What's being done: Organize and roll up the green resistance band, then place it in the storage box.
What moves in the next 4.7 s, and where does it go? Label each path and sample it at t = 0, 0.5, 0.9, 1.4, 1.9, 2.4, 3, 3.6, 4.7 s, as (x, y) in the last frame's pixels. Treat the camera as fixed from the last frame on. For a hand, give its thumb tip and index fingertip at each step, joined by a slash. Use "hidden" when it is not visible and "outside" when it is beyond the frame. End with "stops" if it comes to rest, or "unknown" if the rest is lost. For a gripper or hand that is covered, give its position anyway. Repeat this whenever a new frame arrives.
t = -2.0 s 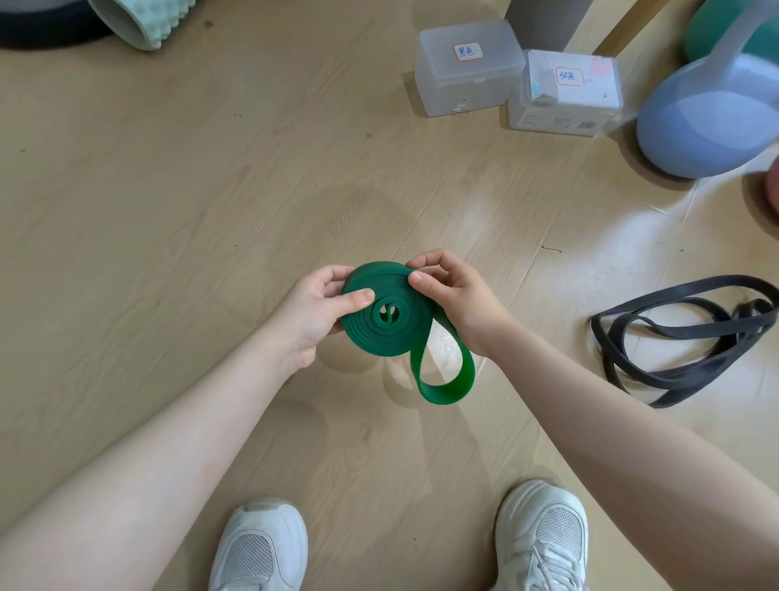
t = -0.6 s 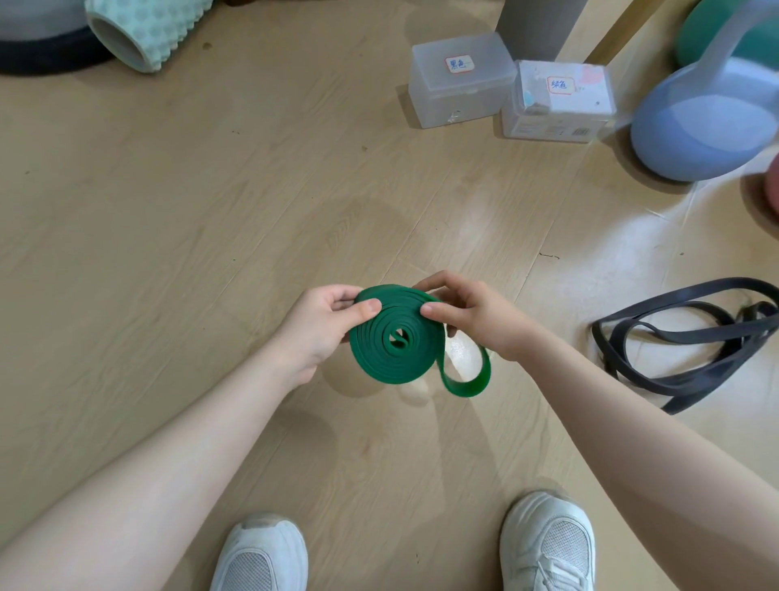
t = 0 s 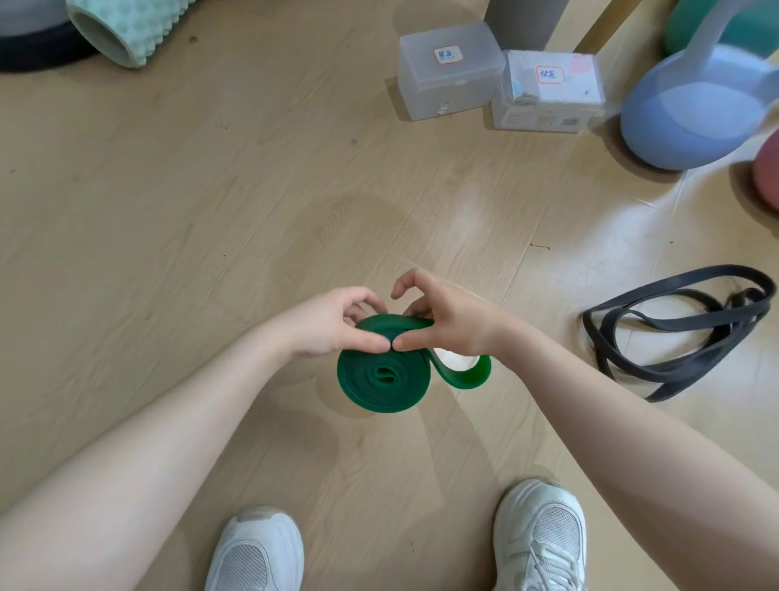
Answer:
green resistance band: (385, 368) (385, 341) (389, 359) (387, 346) (413, 326) (518, 285) (545, 174) (506, 81) (494, 143)
clear plastic box with white-lined lid: (548, 93) (548, 93) (548, 93) (548, 93) (548, 93) (548, 93) (548, 93) (548, 93) (542, 114)
left hand: (392, 343)/(393, 315) (364, 315)/(367, 294) (383, 344)/(363, 321) (379, 321)/(382, 292) (395, 308)/(385, 290) (516, 265)/(516, 212) (543, 140)/(552, 117) (510, 60)/(528, 24) (485, 134)/(491, 104)
right hand: (393, 342)/(393, 300) (404, 343)/(398, 295) (401, 347)/(378, 309) (405, 327)/(406, 295) (429, 300)/(444, 292) (518, 241)/(515, 221) (562, 131)/(574, 122) (529, 53)/(539, 41) (557, 125)/(550, 102)

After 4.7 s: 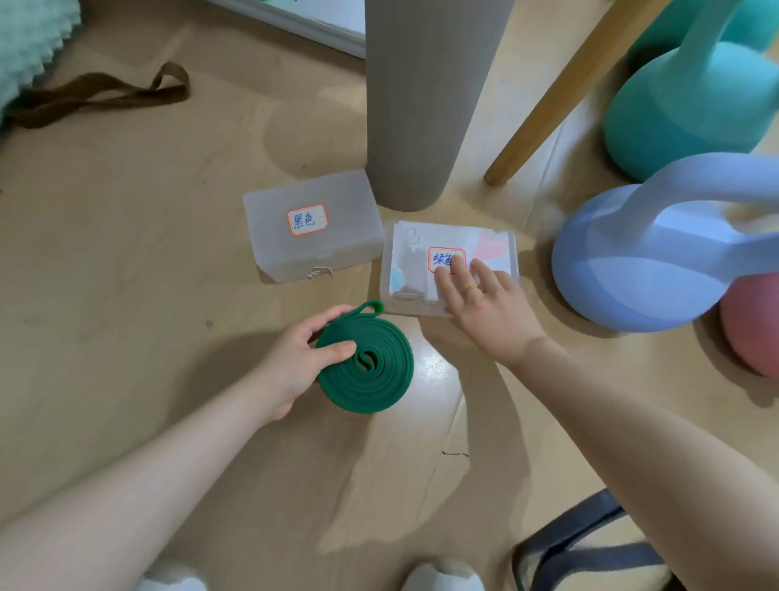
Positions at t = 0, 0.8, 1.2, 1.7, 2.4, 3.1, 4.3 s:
green resistance band: (366, 362) (387, 373) (392, 341) (386, 359) (394, 345) (419, 330) (424, 321)
clear plastic box with white-lined lid: (448, 271) (417, 291) (426, 283) (436, 324) (435, 284) (441, 275) (441, 275)
left hand: (356, 345)/(359, 306) (379, 352)/(374, 310) (375, 323)/(367, 282) (375, 336)/(372, 291) (388, 321)/(398, 279) (419, 309)/(415, 286) (403, 339)/(398, 307)
right hand: (465, 291)/(452, 266) (431, 303)/(431, 286) (454, 294)/(440, 271) (462, 284)/(468, 261) (480, 224)/(486, 185) (409, 375)/(431, 280) (404, 347)/(443, 303)

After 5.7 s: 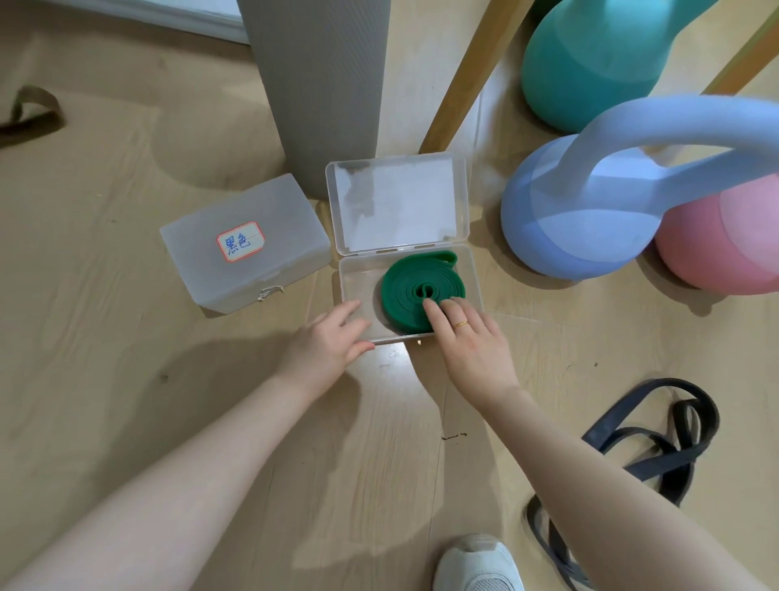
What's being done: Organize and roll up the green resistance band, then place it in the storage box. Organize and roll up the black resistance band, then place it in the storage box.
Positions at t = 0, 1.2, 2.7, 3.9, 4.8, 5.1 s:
green resistance band: (421, 292) (441, 272) stops
clear plastic box with white-lined lid: (404, 253) (423, 235) stops
black resistance band: (645, 465) (669, 483) (327, 471) (239, 510) (283, 483) (291, 471)
left hand: (362, 361)/(354, 347) (492, 404)/(496, 399) (58, 442)/(38, 413) outside/(3, 480) (132, 477)/(96, 432) (61, 543)/(56, 525)
right hand: (456, 336)/(436, 305) (569, 472)/(607, 454) (385, 424)/(384, 423) (224, 522)/(205, 540) (290, 476)/(314, 448) (313, 481)/(311, 464)

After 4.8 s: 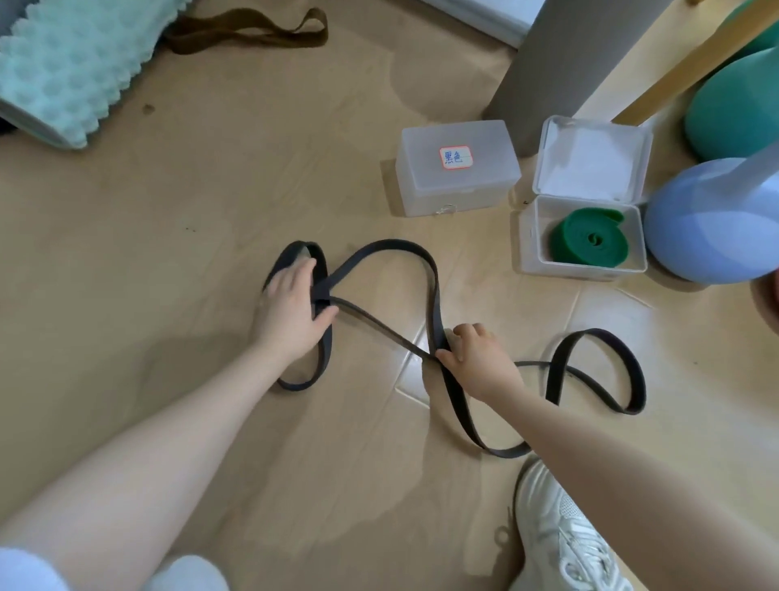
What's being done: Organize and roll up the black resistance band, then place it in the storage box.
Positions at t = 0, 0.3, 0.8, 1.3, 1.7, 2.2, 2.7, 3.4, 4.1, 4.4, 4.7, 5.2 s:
black resistance band: (436, 347) (428, 351) (433, 274) (482, 269) (498, 273) (507, 263) outside hidden hidden hidden hidden hidden
left hand: (329, 301)/(312, 260) (257, 335)/(248, 324) (321, 325)/(316, 315) (428, 352)/(440, 335) (529, 383)/(521, 353) (497, 303)/(501, 299) outside unknown
right hand: (437, 347)/(452, 338) (447, 361)/(444, 351) (514, 278)/(501, 282) (601, 294)/(577, 281) (642, 416)/(613, 400) (609, 379)/(612, 379) unknown

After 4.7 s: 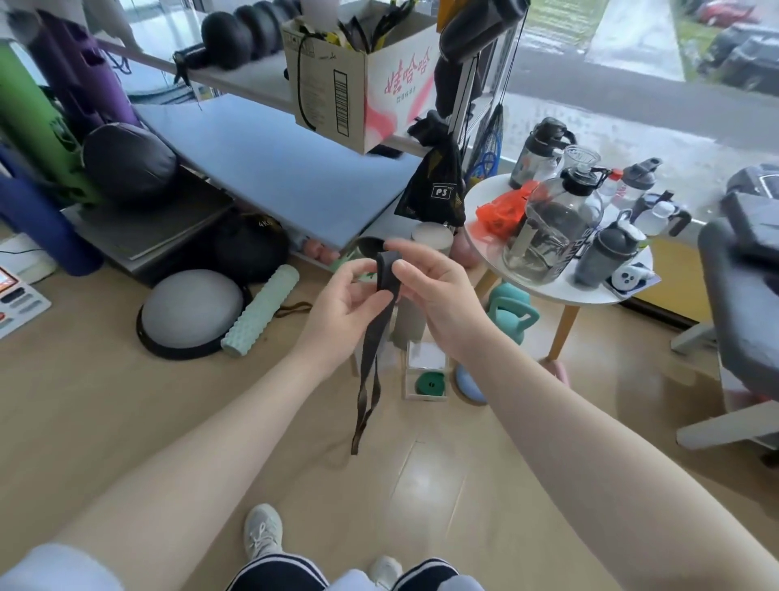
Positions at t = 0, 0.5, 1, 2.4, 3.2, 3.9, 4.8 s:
black resistance band: (372, 341) (341, 333) (290, 253) (358, 413) (362, 413) (357, 417) (351, 412)
left hand: (387, 288)/(386, 267) (351, 311)/(357, 307) (297, 208)/(303, 198) (399, 460)/(402, 460) (389, 450)/(391, 446) (387, 459)/(385, 456) (364, 453)/(364, 452)
right hand: (391, 266)/(387, 243) (366, 254)/(351, 249) (338, 213)/(326, 205) (401, 469)/(397, 466) (392, 458)/(392, 458) (388, 464)/(384, 456) (376, 455)/(375, 450)

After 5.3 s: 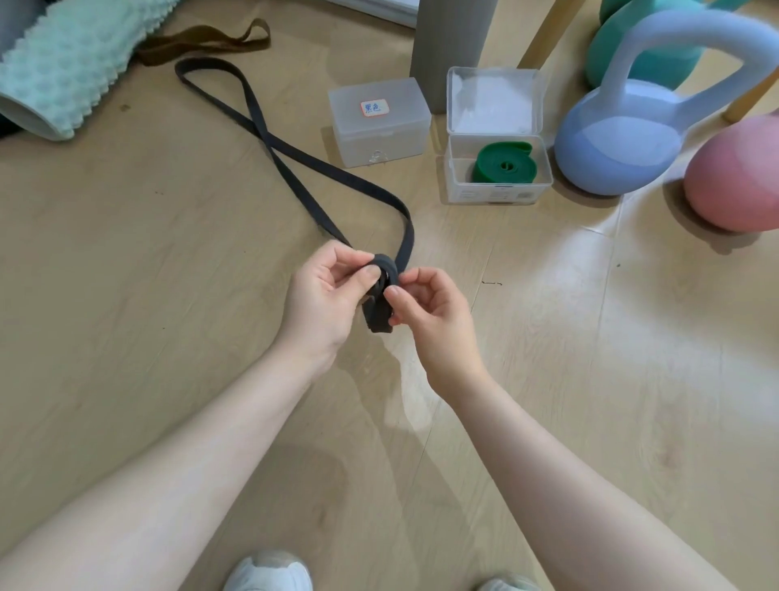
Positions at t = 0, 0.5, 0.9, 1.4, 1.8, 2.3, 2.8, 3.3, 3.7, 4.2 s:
black resistance band: (310, 195) (308, 194) (317, 192) (320, 192) (404, 265) (425, 327) (412, 322) (404, 293) (402, 277) (414, 320)
left hand: (373, 270)/(375, 263) (377, 268)/(372, 264) (423, 316)/(413, 286) (402, 298)/(403, 280) (402, 259)/(395, 244) (424, 338)/(432, 315) (412, 338)/(410, 319) (403, 289)/(407, 269) (404, 269)/(406, 248) (415, 315)/(414, 290)
right hand: (387, 290)/(398, 281) (380, 282)/(393, 281) (418, 317)/(418, 313) (416, 313)/(430, 304) (414, 273)/(430, 266) (432, 327)/(441, 322) (424, 336)/(433, 315) (422, 289)/(412, 277) (421, 278)/(419, 258) (415, 315)/(396, 292)

